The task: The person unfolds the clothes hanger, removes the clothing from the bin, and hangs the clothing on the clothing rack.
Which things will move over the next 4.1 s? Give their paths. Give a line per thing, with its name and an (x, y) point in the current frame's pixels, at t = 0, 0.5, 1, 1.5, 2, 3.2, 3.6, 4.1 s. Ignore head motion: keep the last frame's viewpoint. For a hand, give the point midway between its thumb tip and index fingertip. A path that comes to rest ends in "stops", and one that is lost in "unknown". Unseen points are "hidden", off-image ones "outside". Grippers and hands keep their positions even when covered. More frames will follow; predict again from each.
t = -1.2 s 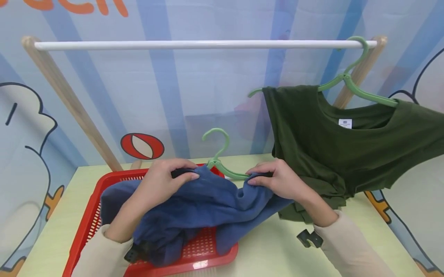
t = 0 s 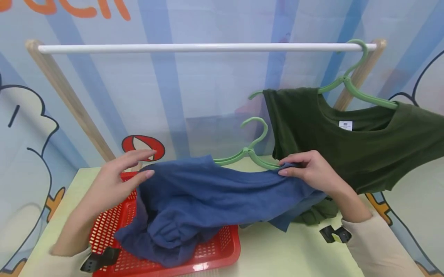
blue T-shirt: (212, 199) (210, 203) (207, 194) (207, 199) (207, 201) (225, 184) (240, 173) (247, 163)
green plastic hanger: (248, 152) (235, 154) (202, 144) (208, 149) (223, 151) (259, 115) (274, 102) (290, 90)
left hand: (160, 162) (183, 172) (156, 169) (160, 172) (172, 170) (166, 168) (175, 179) (167, 163)
right hand: (273, 166) (271, 166) (297, 164) (291, 158) (272, 172) (298, 147) (311, 139) (319, 132)

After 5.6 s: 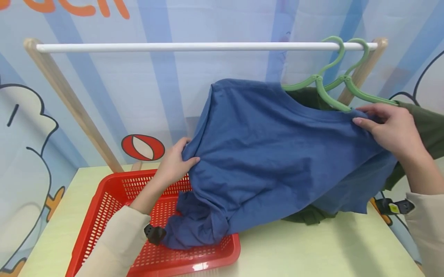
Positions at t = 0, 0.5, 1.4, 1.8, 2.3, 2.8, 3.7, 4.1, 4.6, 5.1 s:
blue T-shirt: (277, 158) (278, 158) (287, 159) (287, 159) (287, 159) (287, 159) (298, 156) stops
left hand: (199, 148) (197, 152) (161, 184) (134, 192) (107, 207) (102, 218) (108, 220) stops
right hand: (346, 115) (331, 123) (240, 196) (217, 212) (219, 212) (216, 212) (247, 183) (261, 176) (231, 197) (235, 195)

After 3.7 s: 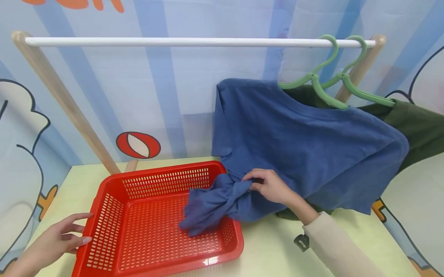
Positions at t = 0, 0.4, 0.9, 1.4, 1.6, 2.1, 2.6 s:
blue T-shirt: (295, 154) (299, 152) (297, 151) (296, 152) (295, 151) (297, 152) (303, 150)
right hand: (244, 181) (258, 174) (228, 195) (232, 193) (227, 197) (228, 194) (253, 176)

